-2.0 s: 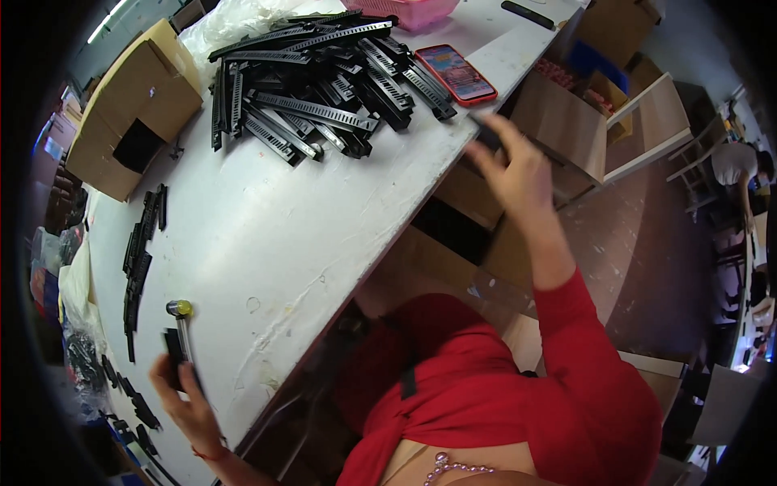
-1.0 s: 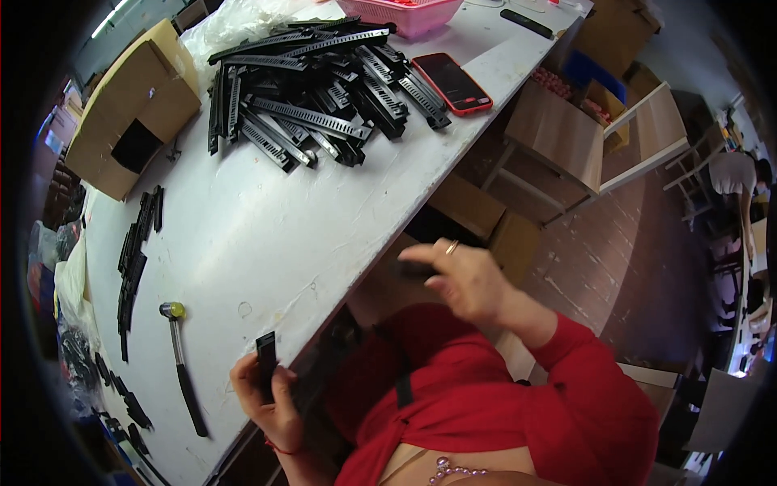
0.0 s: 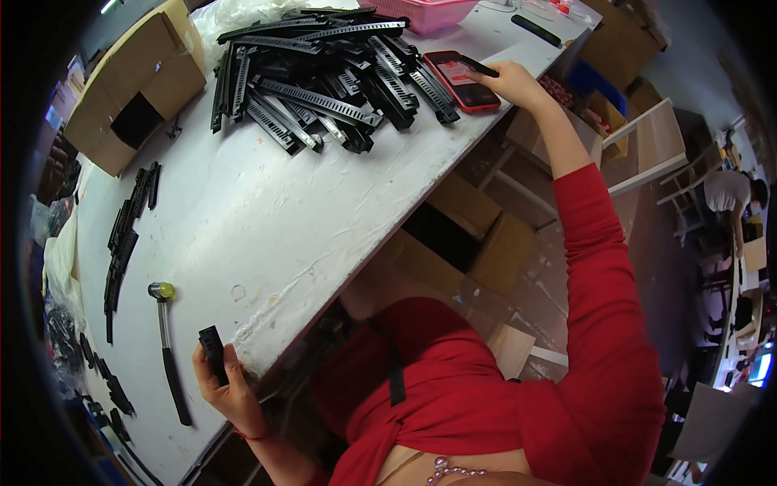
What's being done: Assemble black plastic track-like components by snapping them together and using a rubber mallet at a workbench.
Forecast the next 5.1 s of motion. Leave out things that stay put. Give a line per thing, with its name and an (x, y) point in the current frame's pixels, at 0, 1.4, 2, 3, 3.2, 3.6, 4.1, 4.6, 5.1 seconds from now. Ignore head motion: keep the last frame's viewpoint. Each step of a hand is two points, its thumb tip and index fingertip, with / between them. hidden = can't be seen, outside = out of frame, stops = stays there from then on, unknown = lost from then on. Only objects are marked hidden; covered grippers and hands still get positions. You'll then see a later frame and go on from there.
long black slotted plastic rail: (484, 69) (494, 72) (502, 66) (479, 68) (475, 76) (493, 54) (472, 46) (494, 98) (501, 68)
right hand: (466, 74)/(480, 79) (495, 86)/(473, 77) (505, 80)/(487, 66) (479, 59)/(483, 73) (474, 65)/(481, 80) (494, 50)/(492, 64) (468, 39)/(480, 59) (495, 94)/(492, 101) (501, 62)/(496, 77)

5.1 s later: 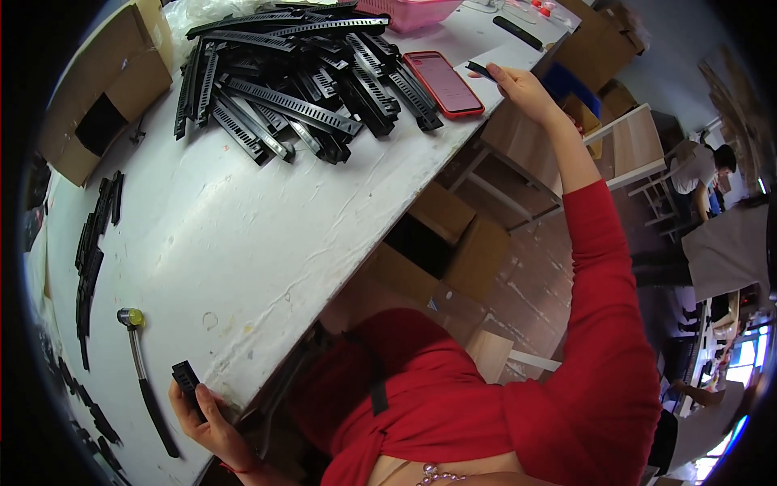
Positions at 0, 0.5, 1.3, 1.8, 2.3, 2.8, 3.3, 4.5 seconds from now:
long black slotted plastic rail: (486, 72) (457, 65) (469, 67) (466, 81) (473, 83) (462, 80) (475, 71) (450, 48)
right hand: (487, 66)/(479, 81) (455, 56)/(454, 64) (472, 61)/(478, 81) (467, 76)/(463, 81) (478, 81)/(471, 82) (465, 75)/(463, 83) (478, 64)/(478, 81) (449, 44)/(452, 56)

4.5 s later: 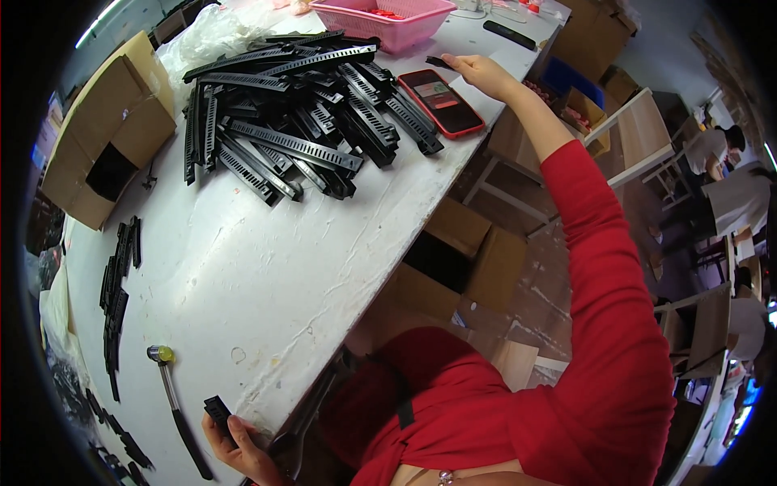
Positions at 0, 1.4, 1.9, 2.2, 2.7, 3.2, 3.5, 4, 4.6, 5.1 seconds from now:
short black slotted plastic piece: (221, 419) (237, 385) (216, 398) (227, 406) (226, 407) (223, 410) (236, 426) (306, 441) (333, 447) (350, 455)
long black slotted plastic rail: (443, 63) (365, 292) (303, 334) (306, 333) (302, 330) (291, 330) (315, 362) (373, 395) (395, 401) (410, 401)
left hand: (223, 416)/(212, 402) (236, 387)/(231, 371) (216, 405)/(211, 387) (224, 409)/(219, 391) (224, 413)/(218, 394) (220, 415)/(214, 396) (224, 429)/(231, 413) (284, 432)/(304, 418) (329, 440)/(326, 420) (346, 446)/(362, 439)
right hand: (441, 60)/(447, 70) (369, 301)/(339, 277) (287, 357)/(259, 355) (289, 361)/(258, 365) (288, 374)/(266, 377) (263, 357)/(238, 346) (297, 394)/(278, 368) (369, 416)/(339, 398) (389, 423)/(362, 406) (400, 428)/(380, 412)

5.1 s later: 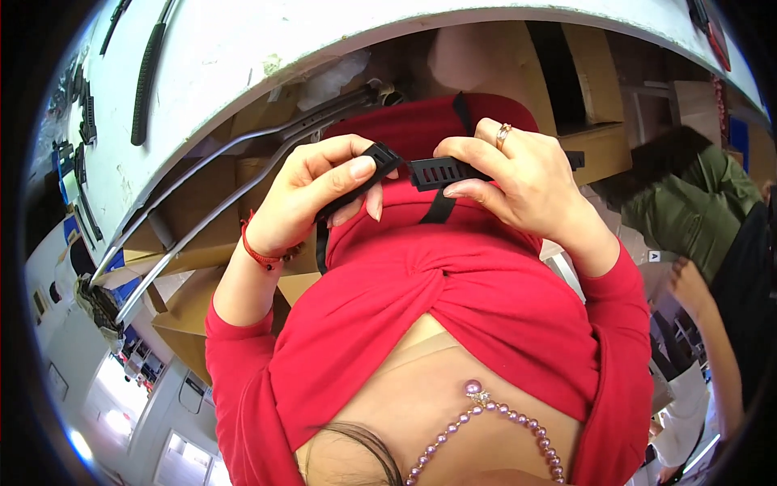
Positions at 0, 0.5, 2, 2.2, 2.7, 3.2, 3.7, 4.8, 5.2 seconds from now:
short black slotted plastic piece: (357, 180) (363, 182) (392, 202) (398, 202) (402, 198) (405, 198) (403, 195) (293, 89) (199, 10)
long black slotted plastic rail: (498, 168) (504, 163) (486, 187) (489, 184) (485, 187) (485, 188) (481, 190) (513, 178) outside
left hand: (366, 161)/(392, 169) (376, 187)/(395, 174) (408, 208)/(399, 206) (409, 210)/(391, 210) (413, 211)/(391, 205) (414, 211)/(394, 206) (417, 203)/(394, 207) (423, 193)/(413, 172) (160, 94)/(141, 82)
right hand: (450, 191)/(448, 150) (457, 191)/(457, 148) (446, 207)/(449, 185) (444, 204)/(447, 181) (448, 206)/(450, 184) (444, 204)/(449, 183) (444, 204)/(450, 184) (460, 200)/(462, 174) (413, 9)/outside

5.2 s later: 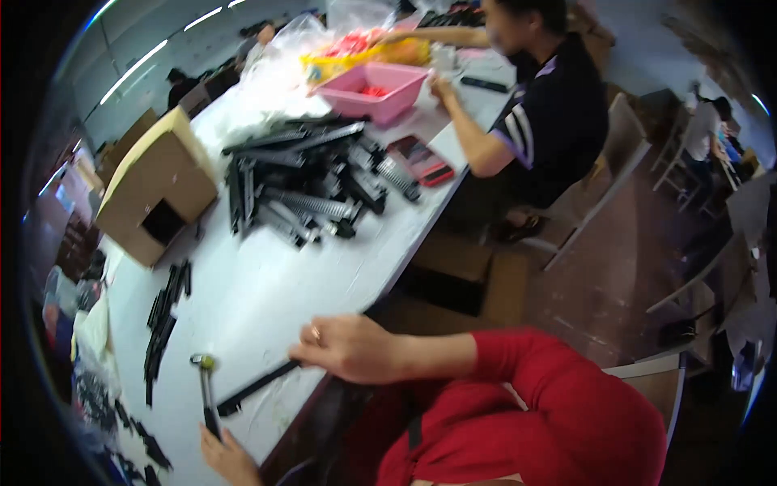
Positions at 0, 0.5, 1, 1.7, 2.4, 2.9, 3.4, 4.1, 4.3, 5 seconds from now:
short black slotted plastic piece: (245, 394) (253, 378) (253, 380) (255, 395) (271, 398) (257, 391) (256, 389) (260, 390) (255, 393) (221, 175)
long black slotted plastic rail: (303, 357) (301, 325) (306, 330) (307, 343) (324, 348) (310, 341) (310, 340) (312, 341) (307, 342) (299, 141)
yellow and black rubber mallet: (209, 407) (206, 391) (208, 394) (236, 437) (252, 431) (244, 440) (264, 430) (259, 431) (241, 443) (213, 389)
left hand: (217, 432)/(199, 423) (215, 432)/(206, 433) (226, 426)/(222, 425) (269, 475)/(237, 457) (277, 468)/(254, 454) (271, 471)/(243, 455) (281, 468)/(259, 446) (272, 471)/(250, 450) (271, 477)/(243, 458) (224, 426)/(209, 412)
right hand: (314, 367)/(306, 355) (285, 347)/(275, 342) (284, 349)/(284, 341) (293, 368)/(286, 357) (322, 363)/(300, 355) (305, 354)/(286, 349) (296, 360)/(285, 352) (300, 355)/(290, 351) (297, 359)/(286, 354) (270, 157)/(262, 154)

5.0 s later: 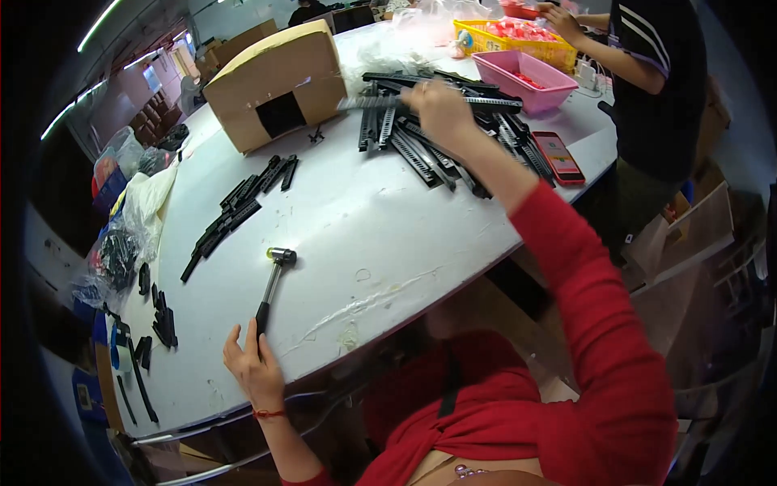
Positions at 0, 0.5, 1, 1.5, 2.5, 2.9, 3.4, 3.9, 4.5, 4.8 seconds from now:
long black slotted plastic rail: (447, 103) (402, 96) (402, 96) (402, 96) hidden hidden hidden hidden hidden hidden
left hand: (259, 341)/(249, 323) (251, 346)/(239, 326) (251, 229)/(241, 206) (300, 173)/(287, 157) (386, 313)/(410, 275) (463, 276)/(488, 237) (453, 290)/(470, 250) (448, 292)/(471, 249) (445, 298)/(470, 248) (446, 300)/(471, 253)
right hand: (417, 106)/(408, 101) (327, 287)/(310, 285) (324, 281)/(312, 281) (325, 286)/(316, 287) (467, 300)/(464, 287) (509, 306)/(512, 305) (500, 302)/(507, 296) (474, 273)/(497, 284) (465, 275)/(483, 295) (467, 281)/(470, 286)

